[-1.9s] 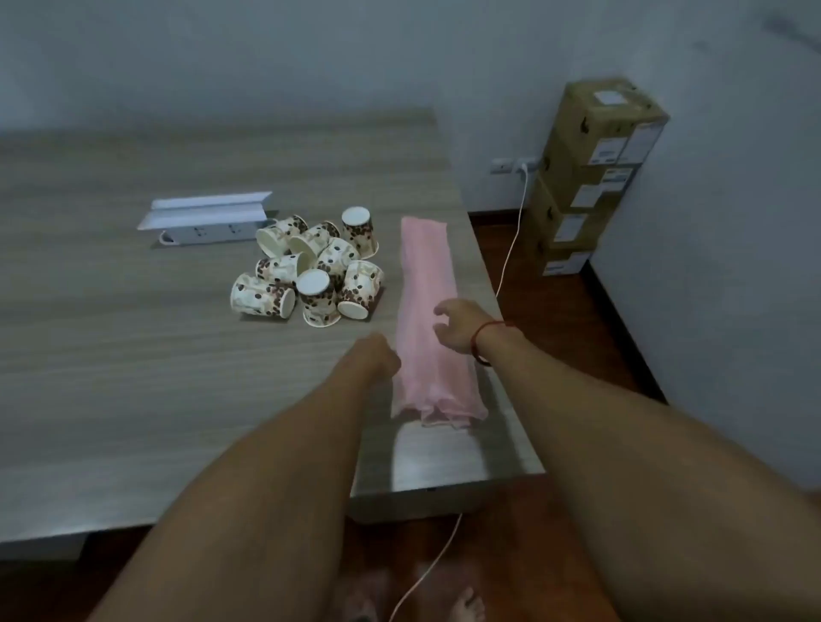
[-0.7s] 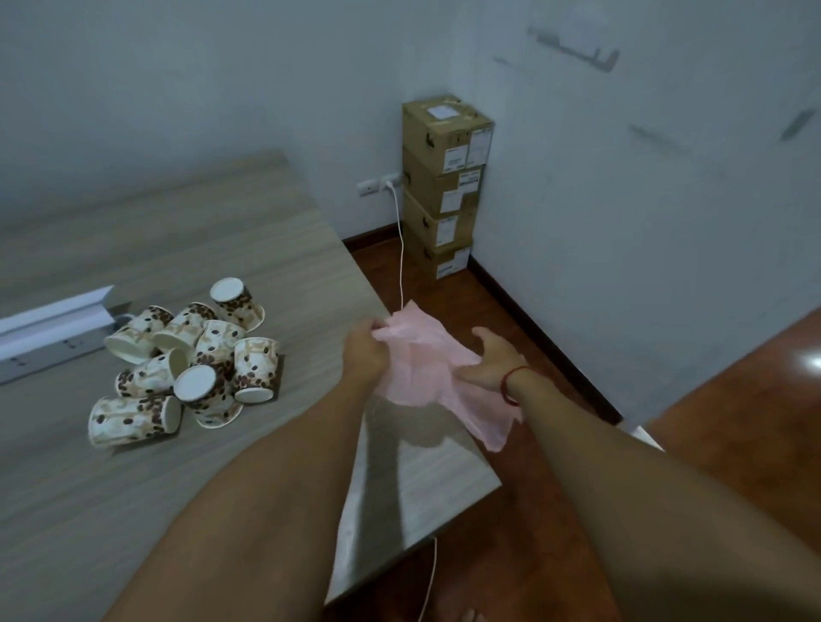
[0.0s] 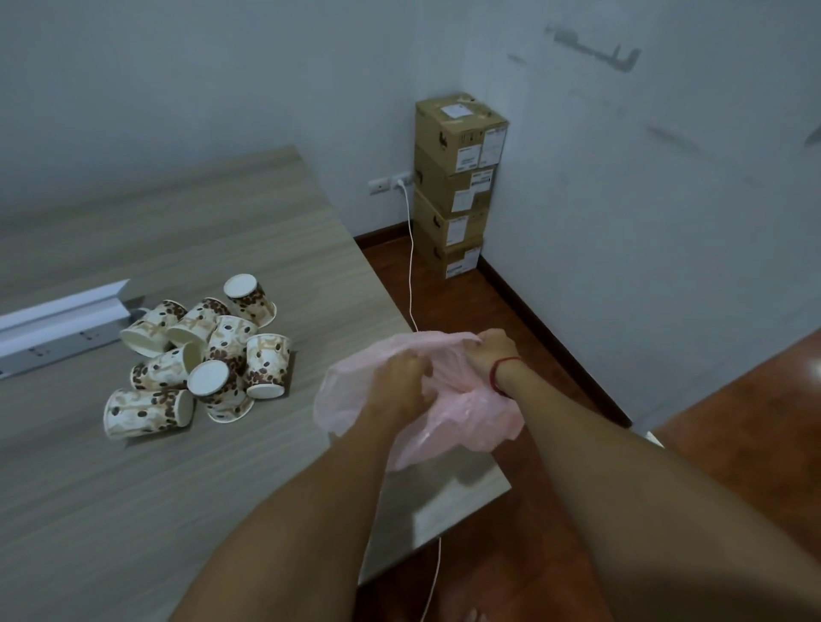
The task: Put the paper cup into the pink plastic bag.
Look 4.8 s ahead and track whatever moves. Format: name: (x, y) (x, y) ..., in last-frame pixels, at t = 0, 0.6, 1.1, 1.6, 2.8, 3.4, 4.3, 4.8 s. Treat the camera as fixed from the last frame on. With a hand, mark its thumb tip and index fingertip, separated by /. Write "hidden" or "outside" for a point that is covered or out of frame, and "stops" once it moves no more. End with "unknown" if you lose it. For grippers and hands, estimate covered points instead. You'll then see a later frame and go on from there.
pink plastic bag: (430, 400) (441, 357) (411, 369) (367, 370) (340, 368) (309, 393) (319, 362) (309, 352)
left hand: (432, 387)/(430, 373) (412, 387)/(380, 346) (358, 340)/(338, 329) (271, 336)/(275, 326) (314, 340)/(317, 333) (228, 390)/(211, 367) (287, 324)/(308, 344) (229, 336)/(220, 328)
right hand: (468, 339)/(466, 349) (536, 294)/(536, 308) (431, 277)/(434, 309) (372, 313)/(370, 333) (339, 284)/(333, 306) (293, 338)/(290, 354) (323, 270)/(319, 283) (295, 293)/(292, 306)

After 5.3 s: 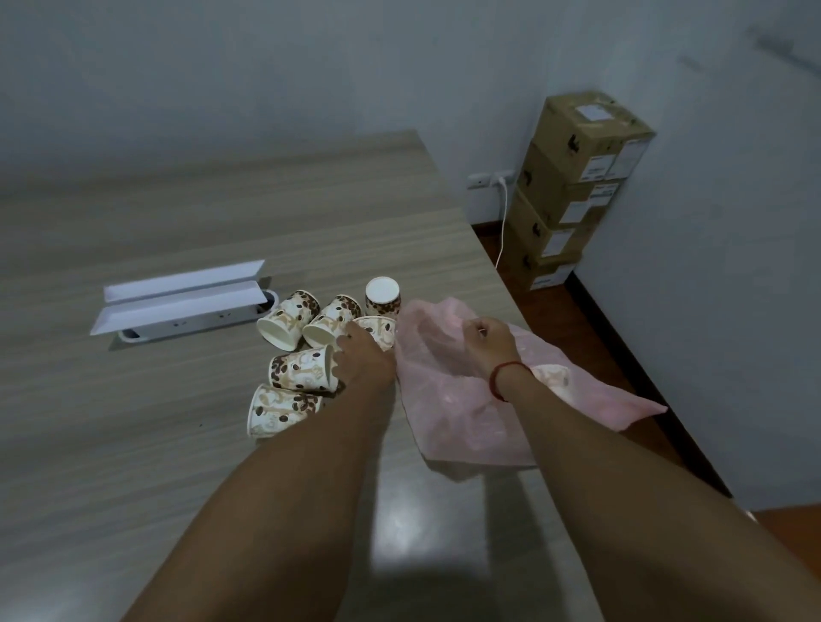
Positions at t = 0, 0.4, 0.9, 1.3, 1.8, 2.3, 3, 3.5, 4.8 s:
pink plastic bag: (481, 391) (510, 407) (490, 403) (454, 384) (463, 392) (473, 414) (489, 434) (461, 453) (486, 517)
patterned paper cup: (375, 335) (448, 331) hidden hidden hidden hidden hidden hidden hidden
patterned paper cup: (382, 296) (382, 296) (382, 296) (382, 296) (395, 315) (402, 321) (442, 388) hidden hidden
patterned paper cup: (304, 369) (304, 369) (304, 369) (304, 369) (304, 369) (304, 369) (304, 369) (289, 374) (460, 515)
left hand: (391, 346)/(348, 326) (467, 334)/(417, 325) (441, 332)/(438, 347) (378, 309)/(381, 266) (402, 332)/(383, 296) (415, 341)/(404, 313) (444, 384)/(395, 379) (358, 375)/(352, 366) (418, 436)/(420, 471)
right hand: (469, 322)/(464, 337) (532, 302)/(515, 313) (519, 277)/(505, 293) (473, 288)/(467, 304) (485, 295)/(486, 310) (514, 315)/(508, 333) (517, 317)/(500, 325) (459, 313)/(454, 334) (486, 349)/(472, 366)

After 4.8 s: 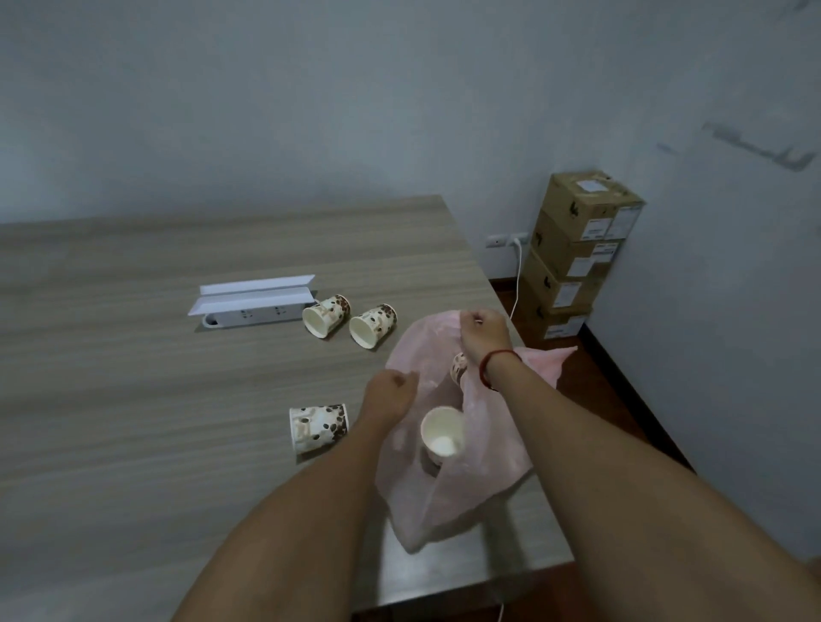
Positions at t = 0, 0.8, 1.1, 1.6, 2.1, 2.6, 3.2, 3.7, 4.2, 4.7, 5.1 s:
pink plastic bag: (462, 436) (457, 439) (459, 435) (448, 398) (441, 398) (444, 399) (465, 387) (436, 390) (432, 384) (435, 397) (439, 415)
patterned paper cup: (318, 427) (377, 405) (424, 370) hidden hidden hidden hidden hidden hidden hidden hidden
patterned paper cup: (373, 326) (373, 326) (373, 326) (373, 326) (379, 313) (405, 322) (456, 358) hidden hidden hidden hidden
patterned paper cup: (326, 315) (326, 315) (326, 315) (326, 315) (326, 315) (326, 315) (326, 315) (339, 313) (346, 320) (388, 333) (415, 370)
left hand: (415, 374)/(415, 399) (395, 402)/(359, 390) (440, 359)/(398, 360) (411, 328)/(414, 340) (382, 327)/(366, 313) (410, 334)/(391, 324) (457, 337)/(461, 367) (360, 325)/(348, 315) (354, 327)/(330, 315) (394, 337)/(371, 338) (424, 368)/(396, 370)
right hand: (465, 311)/(457, 326) (451, 338)/(445, 352) (474, 312)/(464, 323) (475, 284)/(465, 289) (443, 304)/(436, 314) (467, 289)/(459, 299) (481, 275)/(473, 281) (431, 301)/(426, 311) (422, 316)/(415, 325) (445, 292)/(437, 301) (443, 284)/(432, 293)

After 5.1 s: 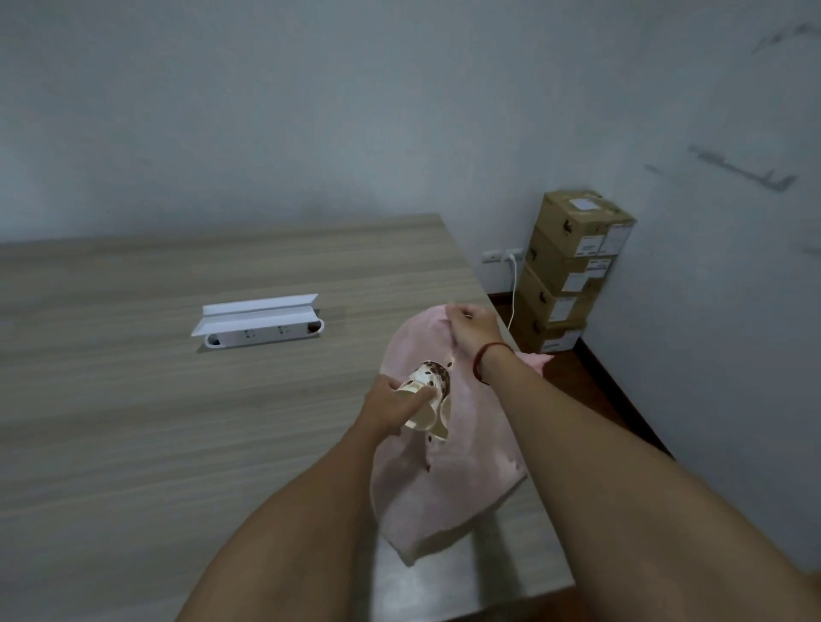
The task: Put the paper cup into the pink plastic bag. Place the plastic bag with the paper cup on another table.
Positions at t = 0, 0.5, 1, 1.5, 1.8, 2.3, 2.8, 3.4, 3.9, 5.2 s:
pink plastic bag: (452, 436) (454, 426) (453, 426) (455, 380) (508, 378) (727, 415) outside hidden hidden hidden
left hand: (434, 388)/(405, 390) (413, 373)/(418, 379) (383, 448)/(381, 456) (395, 318)/(399, 330) (454, 274)/(449, 291) (753, 252)/(720, 273) unknown
right hand: (453, 305)/(442, 315) (446, 309)/(439, 317) (448, 320)/(442, 335) (512, 333)/(519, 335) (577, 298)/(600, 303) outside unknown

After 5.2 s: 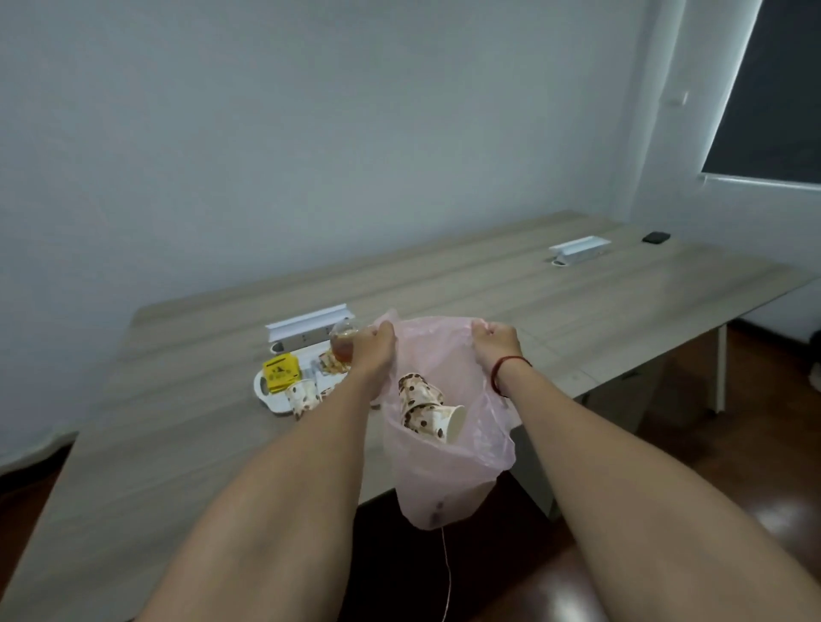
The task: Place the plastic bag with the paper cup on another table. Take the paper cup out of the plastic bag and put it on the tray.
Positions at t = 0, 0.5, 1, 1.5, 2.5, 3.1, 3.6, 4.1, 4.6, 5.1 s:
pink plastic bag: (446, 421) (522, 320) (474, 333) (456, 354) (470, 343) (458, 351) (463, 350) (465, 336) (458, 347) (455, 352)
patterned paper cup: hidden hidden (415, 352) (397, 357) hidden hidden hidden hidden hidden hidden
patterned paper cup: hidden hidden (390, 336) (390, 336) (390, 336) (403, 359) (402, 342) (450, 308) hidden hidden
patterned paper cup: hidden (349, 384) (349, 384) (349, 384) (349, 384) (349, 384) (349, 384) (349, 384) (350, 398) (365, 404)
left hand: (387, 330)/(396, 343) (460, 264)/(469, 270) (416, 306)/(429, 312) (403, 365)/(397, 349) (428, 333)/(437, 342) (392, 376)/(383, 371) (405, 350)/(384, 359) (444, 308)/(454, 325) (370, 398)/(356, 386) (379, 402)/(355, 385)
right hand: (477, 323)/(478, 344) (541, 249)/(543, 263) (486, 288)/(490, 295) (454, 310)/(456, 319) (463, 293)/(469, 301) (441, 323)/(447, 332) (445, 316)/(449, 327) (453, 281)/(457, 292) (419, 333)/(426, 342) (418, 341)/(425, 351)

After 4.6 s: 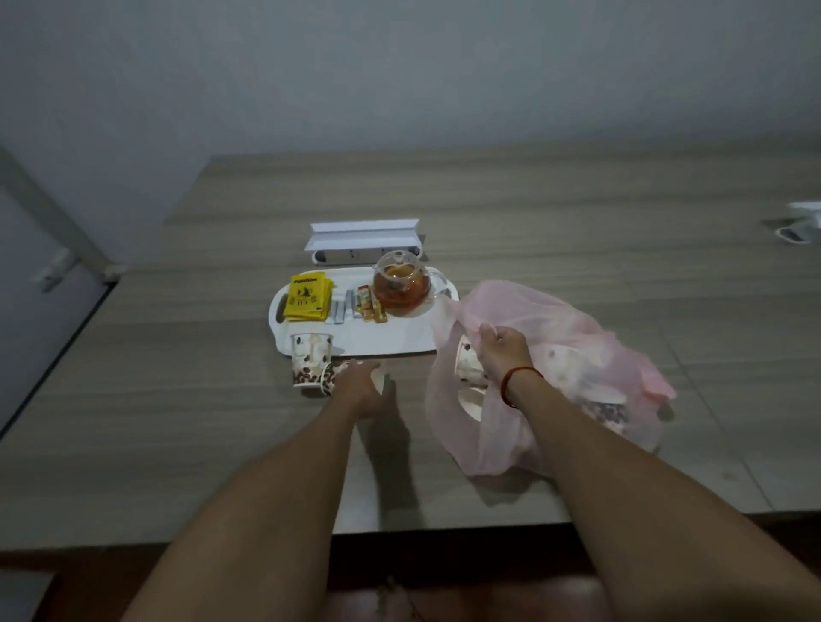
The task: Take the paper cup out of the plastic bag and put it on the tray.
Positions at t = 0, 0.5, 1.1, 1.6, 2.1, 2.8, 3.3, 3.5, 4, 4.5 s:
pink plastic bag: (539, 378) (532, 379) (544, 381) (535, 381) (517, 364) (519, 381) (543, 379) (532, 379) (530, 377) (538, 375)
patterned paper cup: (361, 378) (388, 381) (475, 338) (451, 345) (451, 345) (451, 345) hidden hidden hidden hidden
patterned paper cup: (312, 360) (312, 360) (312, 360) (312, 360) (317, 352) (394, 322) (514, 332) hidden hidden hidden
left hand: (383, 394)/(375, 363) (398, 397)/(375, 359) (509, 323)/(469, 327) (433, 324)/(442, 338) (334, 354)/(283, 344) (407, 327)/(389, 333) (513, 312)/(520, 336) (441, 333)/(420, 342) (429, 378)/(416, 382) (455, 299)/(449, 308)
right hand: (485, 326)/(487, 350) (480, 335)/(483, 358) (542, 274)/(541, 302) (532, 275)/(531, 301) (471, 310)/(469, 329) (497, 286)/(491, 311) (583, 260)/(566, 286) (567, 272)/(564, 300) (510, 300)/(512, 321) (586, 278)/(578, 304)

